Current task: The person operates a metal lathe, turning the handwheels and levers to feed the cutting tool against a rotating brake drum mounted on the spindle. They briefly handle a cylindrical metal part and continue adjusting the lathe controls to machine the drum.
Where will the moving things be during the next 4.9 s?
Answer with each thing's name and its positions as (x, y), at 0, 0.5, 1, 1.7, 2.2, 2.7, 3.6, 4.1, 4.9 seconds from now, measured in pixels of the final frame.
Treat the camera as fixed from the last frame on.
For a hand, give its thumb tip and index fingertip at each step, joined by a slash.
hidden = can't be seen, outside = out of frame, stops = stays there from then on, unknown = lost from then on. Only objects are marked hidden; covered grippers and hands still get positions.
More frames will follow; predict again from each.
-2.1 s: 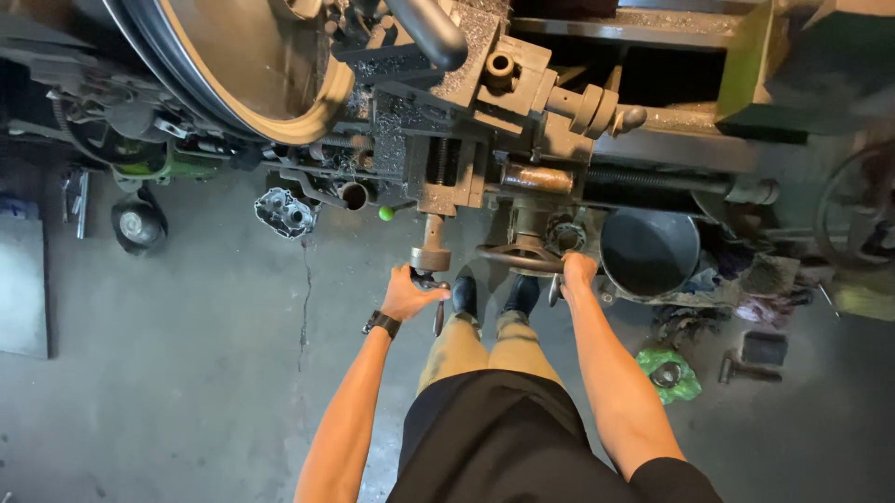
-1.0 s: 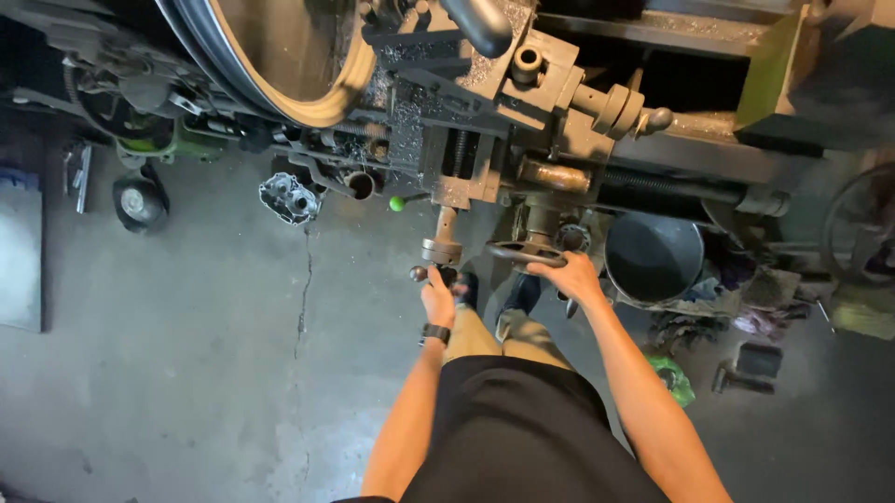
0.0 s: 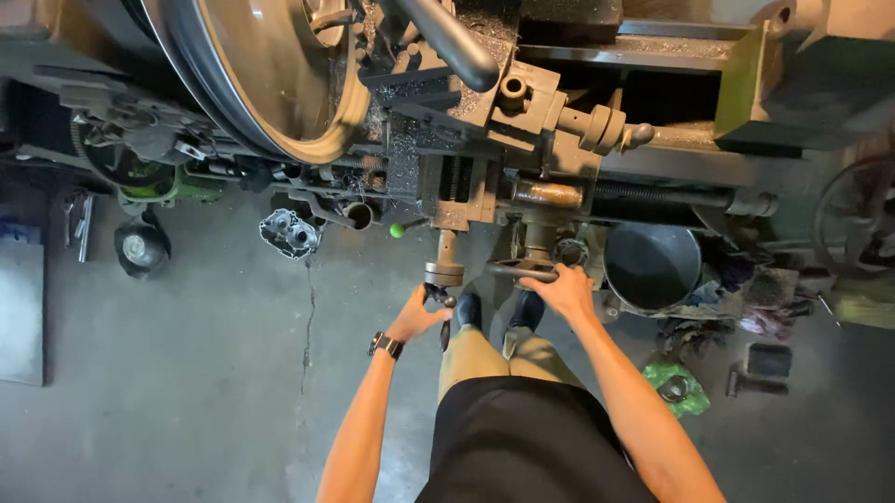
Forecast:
left hand: (451, 313)/(439, 279) (452, 309)/(442, 280) (461, 312)/(433, 282) (425, 314)/(436, 307) (421, 294)/(459, 309) (450, 335)/(442, 333) (452, 316)/(437, 290) (460, 316)/(432, 288) (459, 317)/(460, 323)
right hand: (523, 283)/(555, 267) (560, 262)/(571, 263) (574, 269)/(575, 270) (559, 275)/(573, 275) (534, 286)/(561, 279) (535, 286)/(559, 283) (562, 267)/(570, 277) (570, 271)/(571, 274) (547, 288)/(570, 282)

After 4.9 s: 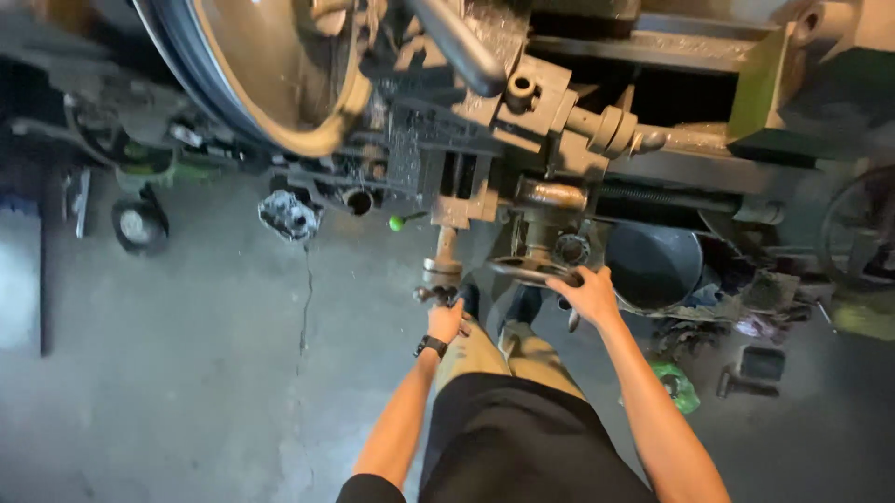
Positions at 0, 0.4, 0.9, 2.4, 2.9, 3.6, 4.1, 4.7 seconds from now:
cross-slide ball crank handle: (439, 293) (433, 290) (438, 289) (432, 294) (434, 293) (435, 296) (437, 298) (440, 313)
left hand: (459, 307)/(460, 313) (417, 281)/(455, 297) (438, 319)/(429, 320) (445, 309)/(440, 285) (451, 311)/(431, 283) (459, 313)/(422, 282) (468, 311)/(413, 282) (455, 311)/(455, 315)
right hand: (550, 283)/(573, 277) (538, 278)/(560, 275) (530, 276)/(557, 278) (573, 270)/(573, 270) (574, 270)/(573, 275) (573, 270)/(572, 275) (551, 287)/(548, 289) (618, 334)/(621, 331)

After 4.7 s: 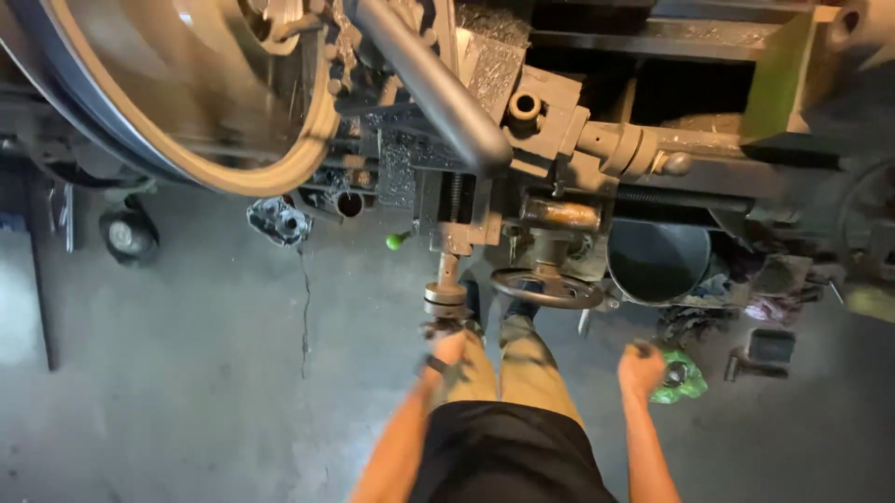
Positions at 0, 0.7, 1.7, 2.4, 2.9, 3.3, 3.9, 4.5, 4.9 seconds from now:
cross-slide ball crank handle: (445, 326) (443, 327) (458, 348) (458, 348) (458, 348) (458, 348) (458, 348) (446, 320) (449, 311)
tool post with clamping lever: (424, 77) (424, 77) (414, 73) (417, 55) (418, 50) (421, 61) (415, 77) (410, 68) (410, 68)
steel T-handle socket wrench: (559, 182) (562, 173) (690, 167) (590, 37) (579, 38) (643, 29) (580, 194) hidden hidden
left hand: (461, 321)/(461, 324) (436, 307)/(458, 339) (552, 127)/(544, 123) (539, 132)/(544, 121) (548, 111)/(539, 113) (549, 127)/(539, 122) (542, 113)/(536, 114) (478, 351)/(422, 306) (441, 325)/(446, 317)
right hand: (632, 346)/(636, 342) (567, 220)/(565, 191) (723, 197)/(739, 176) (609, 19)/(604, 27) (599, 16)/(587, 38) (663, 28)/(655, 29) (572, 236)/(571, 222) (513, 276)/(515, 270) (490, 323)/(491, 318)

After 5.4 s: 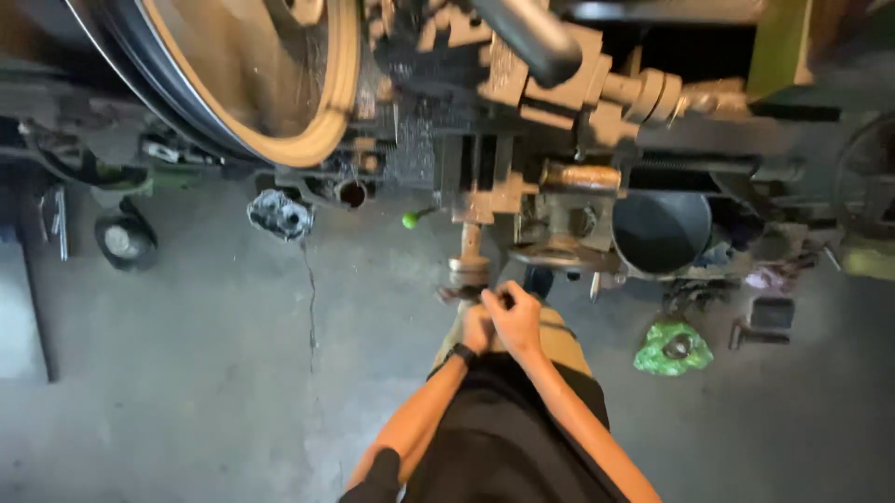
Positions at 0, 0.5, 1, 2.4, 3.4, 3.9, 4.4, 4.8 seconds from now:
tool post with clamping lever: (517, 25) (517, 25) (517, 25) (517, 25) (517, 25) (517, 25) (517, 25) outside
steel T-handle socket wrench: hidden hidden hidden hidden (580, 136) (580, 136) (580, 136) (564, 125)
left hand: (484, 314)/(479, 318) (456, 305)/(453, 304) (463, 303)/(459, 303) (452, 320)/(444, 320) (471, 290)/(475, 281) (483, 281)/(464, 276) (570, 269)/(564, 242) (602, 15)/(583, 20)
right hand: (487, 293)/(497, 298) (498, 300)/(501, 302) (499, 284)/(504, 283) (593, 283)/(576, 295) (561, 277)/(568, 276) (591, 274)/(605, 274) (633, 214)/(630, 202) (550, 160)/(556, 146)

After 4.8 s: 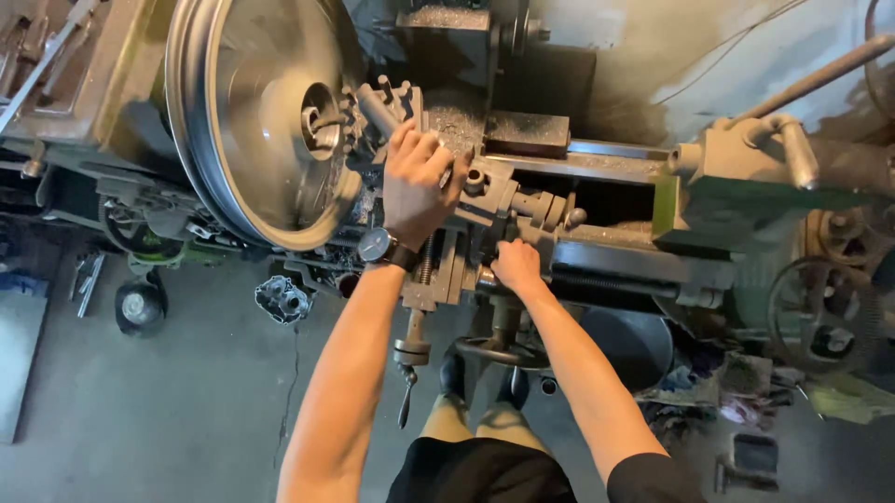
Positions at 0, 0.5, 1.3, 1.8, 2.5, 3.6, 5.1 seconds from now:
tool post with clamping lever: (386, 122) (389, 119) (382, 129) (380, 128) (384, 133) (391, 123) (422, 136)
steel T-handle socket wrench: (509, 235) (622, 277) (523, 138) (534, 134) (529, 137) (515, 233) (499, 244)
left hand: (468, 156)/(456, 158) (460, 146)/(450, 166) (454, 150)/(447, 175) (452, 146)/(443, 172) (455, 147)/(446, 169) (464, 163)/(460, 162) (417, 375)/(421, 358)
right hand: (497, 260)/(504, 250) (637, 305)/(631, 287) (532, 143)/(535, 134) (544, 134)/(542, 135) (539, 123)/(535, 131) (504, 266)/(502, 252) (505, 354)/(530, 355)

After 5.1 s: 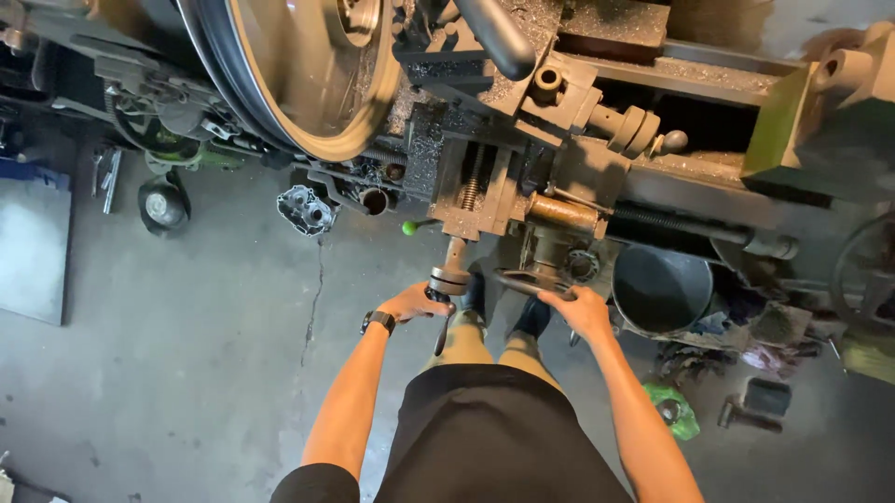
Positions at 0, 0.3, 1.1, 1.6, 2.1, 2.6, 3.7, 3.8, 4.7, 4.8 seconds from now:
left hand: (449, 311)/(452, 292) (449, 312)/(452, 291) (450, 312)/(440, 289) (450, 308)/(442, 288) (451, 313)/(452, 285) (449, 314)/(451, 300) (466, 316)/(431, 285) (466, 314)/(427, 282) (466, 310)/(438, 278) (466, 310)/(438, 278)
right hand: (542, 297)/(567, 299) (515, 289)/(553, 301) (550, 299)/(568, 303) (534, 292)/(562, 295) (521, 288)/(557, 303) (564, 276)/(569, 286) (566, 300)/(572, 295) (558, 300)/(570, 296) (519, 289)/(553, 297) (517, 288)/(551, 295)

